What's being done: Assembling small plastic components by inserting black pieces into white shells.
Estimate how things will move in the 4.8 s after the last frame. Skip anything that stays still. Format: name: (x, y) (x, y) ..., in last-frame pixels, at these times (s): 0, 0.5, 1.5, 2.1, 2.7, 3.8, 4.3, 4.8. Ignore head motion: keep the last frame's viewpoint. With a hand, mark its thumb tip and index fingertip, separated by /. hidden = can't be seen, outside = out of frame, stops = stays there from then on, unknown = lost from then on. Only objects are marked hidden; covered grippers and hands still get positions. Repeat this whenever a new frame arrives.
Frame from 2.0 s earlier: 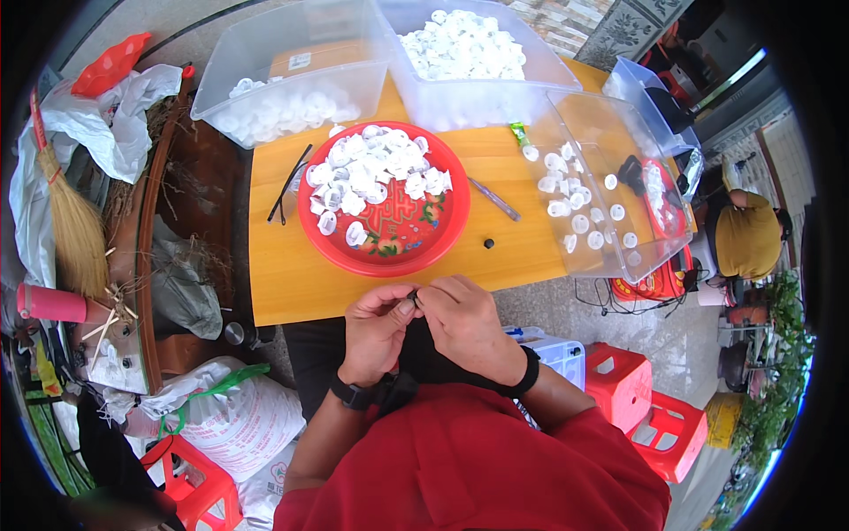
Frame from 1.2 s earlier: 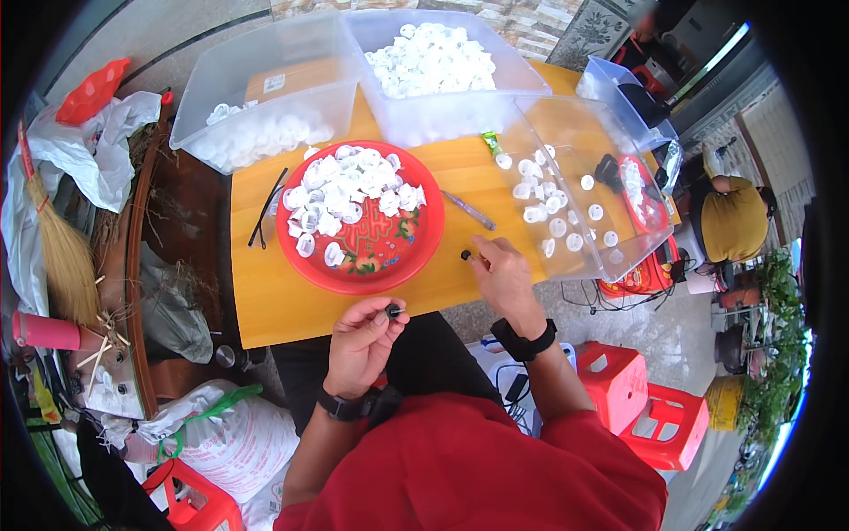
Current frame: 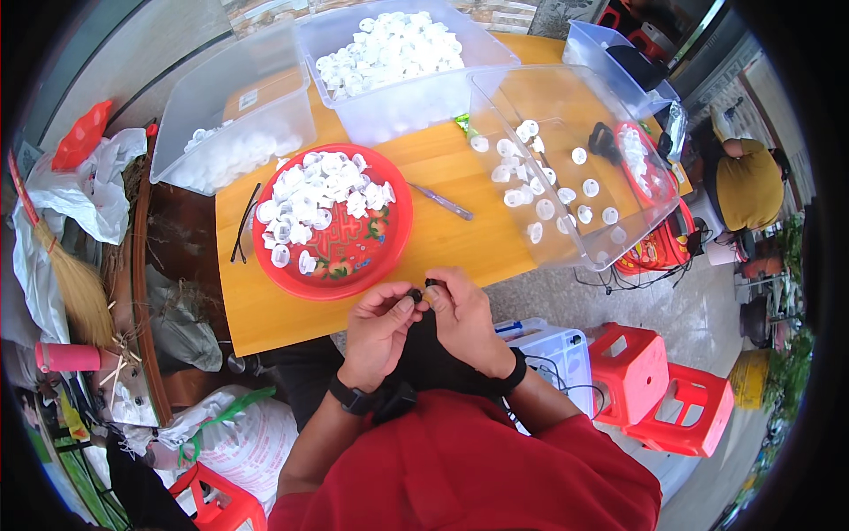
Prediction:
black round plastic cap: (415, 295) (418, 284) (423, 263) stops
small black plastic insert: (431, 283) (463, 272) (384, 334) (376, 331) (380, 331) (384, 332) (383, 332) (367, 323)
left hand: (408, 304)/(409, 286) (426, 282)/(429, 264) (395, 342)/(393, 321) (388, 342)/(384, 316) (395, 339)/(389, 316) (397, 339)/(390, 320) (394, 342)/(388, 321) (368, 333)/(371, 313)
right hand: (431, 292)/(432, 275) (476, 267)/(457, 270) (411, 301)/(397, 293) (411, 311)/(400, 305) (400, 322)/(398, 314) (408, 324)/(399, 319) (404, 323)/(398, 321) (438, 276)/(439, 251)

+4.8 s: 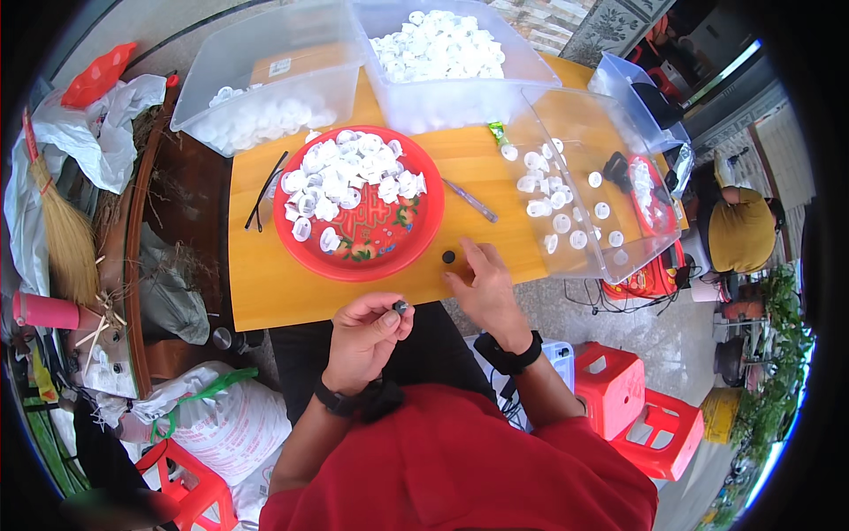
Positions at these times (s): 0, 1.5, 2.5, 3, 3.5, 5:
black round plastic cap: (448, 256) (431, 301) (433, 303) (427, 313) (426, 317) (419, 332)
small black plastic insert: (399, 307) (414, 311) (425, 309) hidden hidden hidden
left hand: (391, 318)/(396, 298) (422, 323)/(415, 303) (424, 323)/(421, 308) (424, 332)/(416, 319) (427, 336)/(415, 324) (426, 348)/(422, 317)
right hand: (457, 271)/(462, 247) (447, 297)/(425, 284) (447, 299)/(425, 286) (441, 311)/(420, 297) (438, 318)/(419, 303) (430, 331)/(403, 318)

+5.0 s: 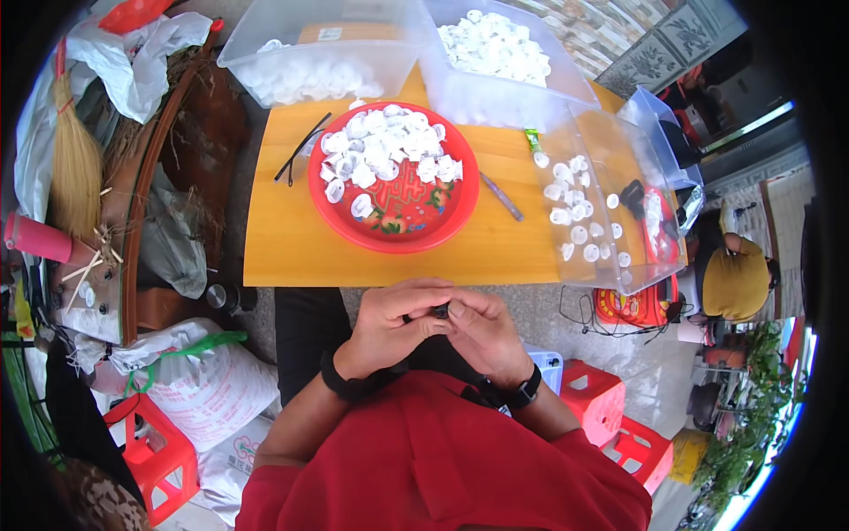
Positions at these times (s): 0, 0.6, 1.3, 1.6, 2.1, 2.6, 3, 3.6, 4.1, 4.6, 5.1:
right hand: (456, 310)/(430, 294) (455, 323)/(423, 304) (460, 318)/(442, 289) (465, 317)/(451, 289) (468, 312)/(452, 284) (463, 314)/(451, 287) (461, 317)/(447, 292) (460, 319)/(448, 293) (457, 314)/(443, 290) (460, 317)/(448, 292) (462, 327)/(445, 299)

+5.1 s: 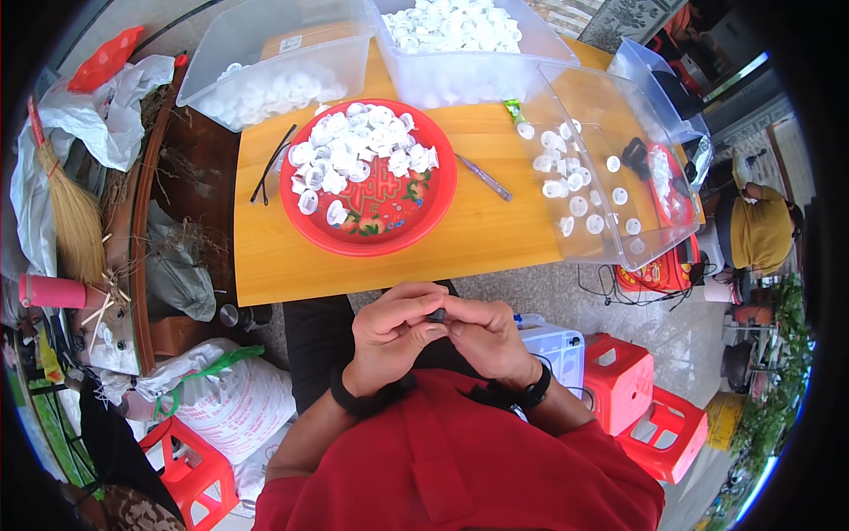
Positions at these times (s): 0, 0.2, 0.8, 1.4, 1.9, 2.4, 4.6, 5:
black round plastic cap: (436, 315) (433, 317) (428, 314) (422, 292) (433, 287) (431, 294) (428, 294) (424, 282)
left hand: (443, 333)/(441, 298) (439, 337)/(438, 301) (431, 330)/(432, 298) (425, 308)/(424, 277) (436, 315)/(430, 271) (431, 305)/(430, 283) (451, 318)/(434, 261) (428, 322)/(394, 259)
right hand: (451, 324)/(428, 299) (454, 332)/(426, 301) (450, 339)/(422, 298) (446, 307)/(410, 280) (454, 280)/(425, 278) (446, 277)/(424, 286) (431, 303)/(414, 289) (442, 286)/(412, 276)

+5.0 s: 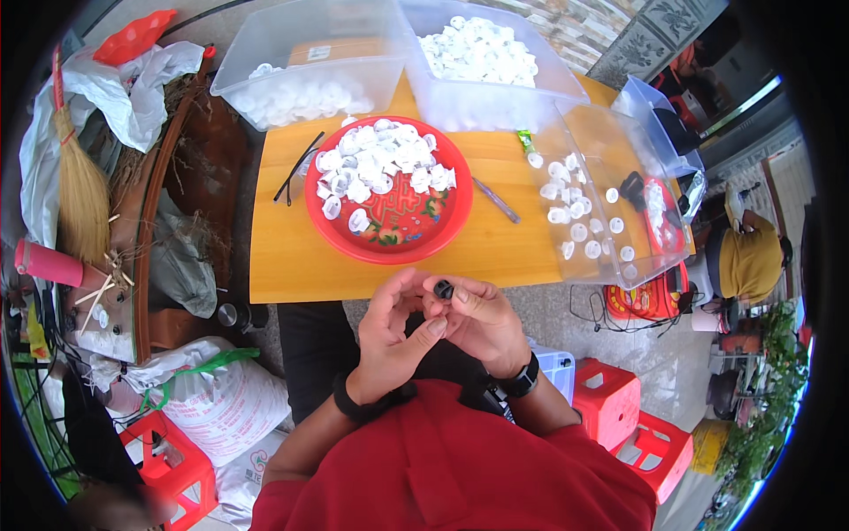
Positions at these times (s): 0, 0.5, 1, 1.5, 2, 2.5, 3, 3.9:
black round plastic cap: (444, 289) (439, 297) (419, 302) (427, 308) (434, 315) (432, 317) (429, 308) (413, 306)
left hand: (444, 327)/(417, 267) (433, 321)/(417, 286) (422, 320)/(416, 289) (427, 324)/(424, 298) (443, 334)/(439, 301) (441, 328)/(438, 301) (433, 318)/(432, 295) (416, 324)/(412, 295)
right hand: (461, 294)/(433, 284) (458, 299)/(428, 286) (429, 314)/(415, 287) (441, 308)/(429, 295) (448, 300)/(437, 303) (445, 311)/(435, 310) (439, 312)/(430, 309) (423, 305)/(412, 295)

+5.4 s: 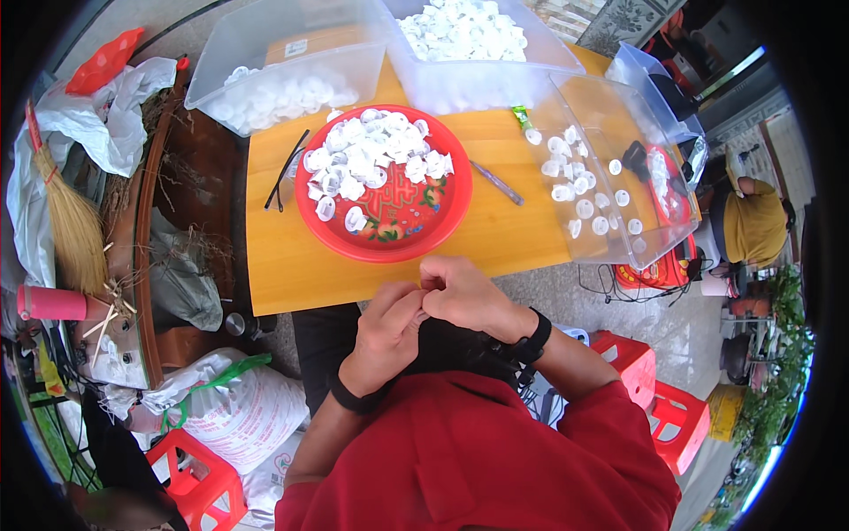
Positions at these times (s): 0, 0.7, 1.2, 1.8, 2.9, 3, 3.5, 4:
black round plastic cap: hidden (410, 294) (414, 295) (471, 211) (399, 255) (453, 221) (592, 53) hidden
left hand: (426, 307)/(426, 294) (408, 301)/(407, 282) (412, 300)/(412, 286) (397, 280)/(393, 265) (354, 284)/(358, 266) (369, 280)/(368, 261) (365, 280)/(361, 266) (363, 282)/(360, 269)
right hand: (426, 301)/(431, 297) (426, 299)/(420, 291) (422, 297)/(426, 291) (480, 212)/(481, 213) (420, 254)/(419, 244) (468, 226)/(470, 220) (594, 47)/(591, 55) (604, 59)/(599, 67)

